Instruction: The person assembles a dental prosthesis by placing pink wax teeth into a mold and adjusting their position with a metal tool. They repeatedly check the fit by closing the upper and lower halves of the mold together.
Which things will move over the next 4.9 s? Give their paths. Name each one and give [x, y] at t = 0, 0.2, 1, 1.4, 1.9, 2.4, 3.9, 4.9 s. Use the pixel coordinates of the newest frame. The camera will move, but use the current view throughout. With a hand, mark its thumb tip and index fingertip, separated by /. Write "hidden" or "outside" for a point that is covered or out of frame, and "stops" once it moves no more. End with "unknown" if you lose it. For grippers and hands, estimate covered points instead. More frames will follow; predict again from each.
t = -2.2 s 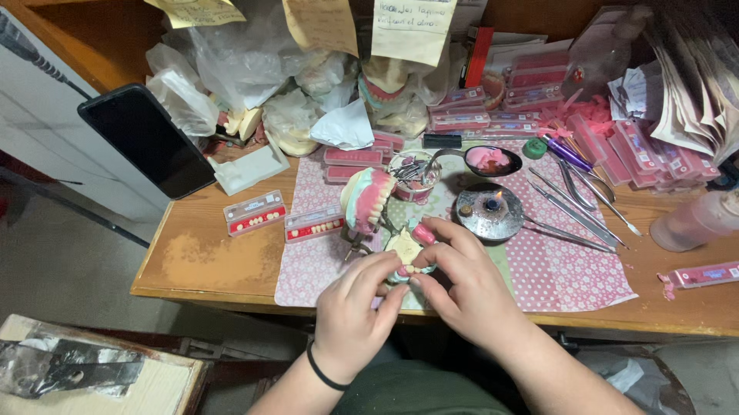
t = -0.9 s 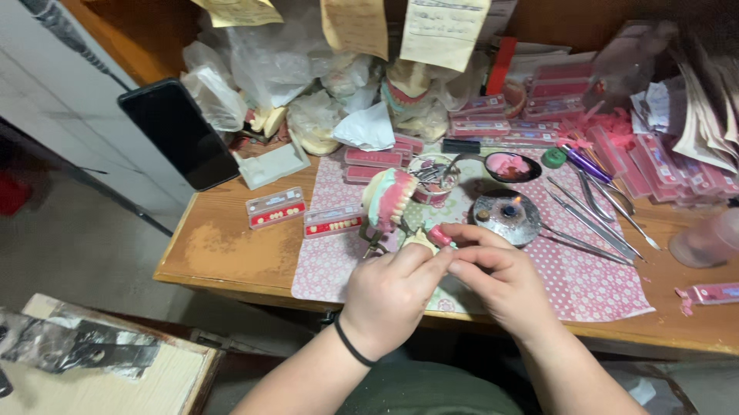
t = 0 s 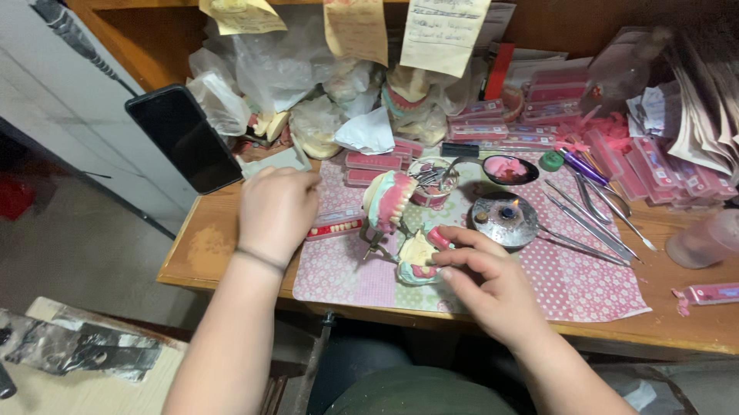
left hand: [309, 193]/[319, 182] [361, 237]/[344, 175] [400, 230]/[386, 195] [400, 231]/[383, 191] [401, 236]/[378, 188] [401, 235]/[381, 189] [382, 224]/[395, 188] [384, 220]/[394, 185]
right hand: [446, 272]/[434, 261] [429, 277]/[428, 265] [431, 276]/[429, 267] [430, 278]/[431, 271] [437, 281]/[432, 272] [431, 278]/[435, 270] [429, 289]/[430, 272] [430, 279]/[432, 272]

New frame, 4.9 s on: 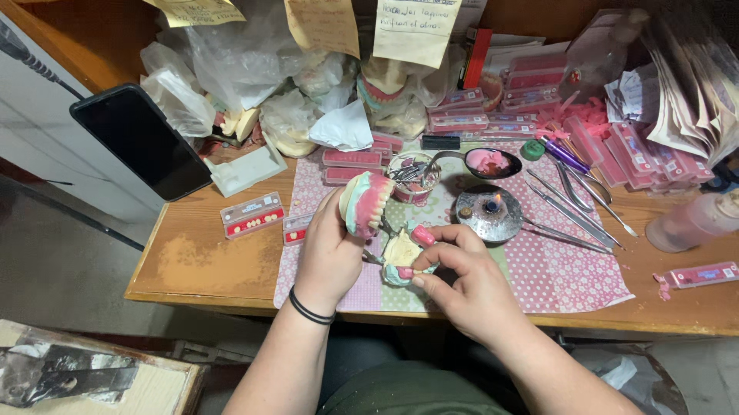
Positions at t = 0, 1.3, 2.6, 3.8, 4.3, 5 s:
dental mold on hinged metal articulator: [383, 231] [409, 263] [390, 227] stops
long metal wax spatula: [566, 235] [566, 235] [566, 235] [566, 235] [566, 235] [568, 188]
small artificial tooth: [417, 272] hidden hidden [477, 262] stops
left hand: [363, 221]/[371, 183] [398, 235]/[402, 220] [375, 216]/[375, 179] [391, 223]/[381, 185] [373, 222]/[357, 175] [368, 232]/[365, 176]
right hand: [413, 278]/[415, 271] [414, 326]/[428, 210] [418, 265]/[415, 251] [551, 245]/[551, 233] [559, 255]/[564, 204] [571, 187]/[556, 179]

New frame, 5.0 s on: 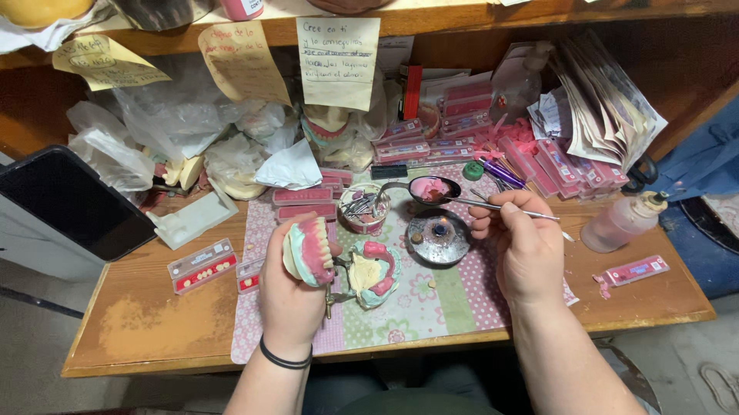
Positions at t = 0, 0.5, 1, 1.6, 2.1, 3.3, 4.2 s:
long metal wax spatula: [499, 207] [505, 234] [448, 305] [442, 315] [442, 314] [434, 319] [538, 231]
left hand: [321, 270]/[311, 215] [319, 271]/[314, 225] [330, 267]/[313, 229] [332, 271]/[315, 229] [330, 270]/[315, 231] [329, 270]/[313, 231] [324, 253]/[318, 228]
right hand: [505, 204]/[492, 199] [522, 237]/[508, 229] [453, 309]/[443, 300] [446, 322]/[436, 314] [444, 323]/[433, 313] [435, 327]/[424, 317] [535, 237]/[520, 214]

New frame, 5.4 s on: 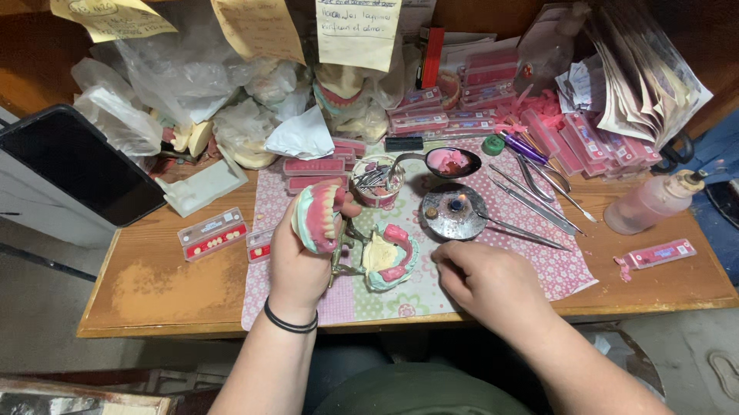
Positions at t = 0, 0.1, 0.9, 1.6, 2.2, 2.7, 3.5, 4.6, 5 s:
small artificial tooth: [438, 263] hidden hidden hidden hidden [400, 276] stops
left hand: [343, 216]/[340, 188] [344, 217]/[341, 191] [348, 218]/[346, 198] [344, 216]/[337, 194] [346, 217]/[345, 197] [347, 215]/[348, 194] stops
right hand: [445, 269]/[435, 256] [455, 272]/[447, 259] [504, 277]/[495, 273] [499, 278]/[502, 273] [495, 276]/[492, 269] [405, 281]/[401, 270] stops

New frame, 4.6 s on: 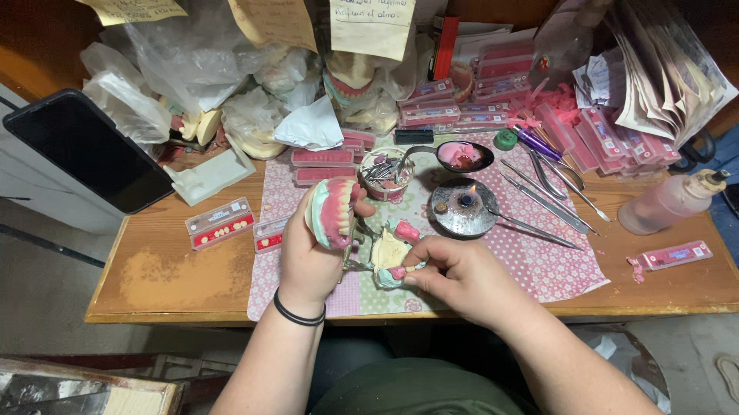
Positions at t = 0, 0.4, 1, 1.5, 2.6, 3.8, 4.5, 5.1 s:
dental mold on hinged metal articulator: [363, 234] [362, 234] [373, 243] [400, 262] [404, 259] [385, 239] [378, 239] [367, 230]
left hand: [354, 208]/[359, 192] [354, 212]/[359, 191] [374, 217]/[370, 181] [386, 228]/[403, 221] [393, 228]/[402, 216] [350, 209]/[364, 198] [366, 204]/[375, 199] [249, 239]/[242, 215]
right hand: [411, 278]/[408, 267] [410, 278]/[408, 264] [395, 333]/[426, 204] [389, 337]/[422, 198] [391, 330]/[420, 206] [393, 300]/[415, 191] [398, 273]/[416, 193] [429, 257]/[423, 250]

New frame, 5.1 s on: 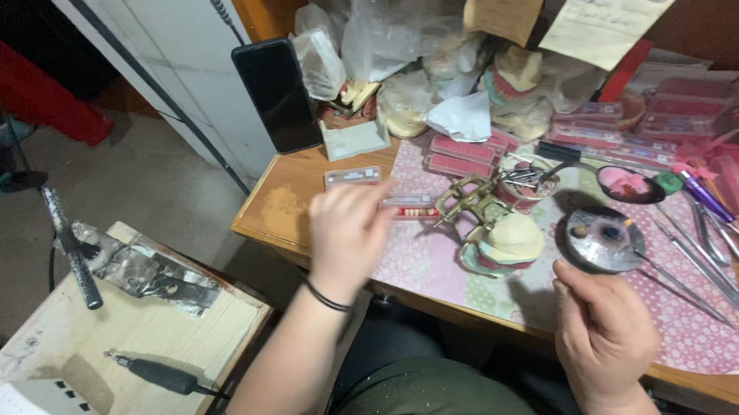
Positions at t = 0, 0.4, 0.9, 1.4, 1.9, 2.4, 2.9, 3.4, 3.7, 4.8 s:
small artificial tooth: hidden hidden hidden hidden [283, 301] outside outside outside outside outside
black rotary grinding handpiece: [159, 373] [159, 373] [159, 373] [159, 373] [159, 373] [159, 373] [111, 394] [128, 395] outside outside
left hand: [395, 205]/[394, 183] [383, 209]/[385, 203] [386, 210]/[370, 215] [381, 208]/[370, 213] [269, 307]/[269, 299] outside outside [81, 412]/[87, 406] outside outside
right hand: [566, 278]/[561, 269] [370, 304]/[396, 262] [356, 291]/[398, 246] [357, 291]/[392, 235] [294, 298]/[289, 283] outside [141, 407]/[121, 367] [133, 410]/[136, 405] outside outside

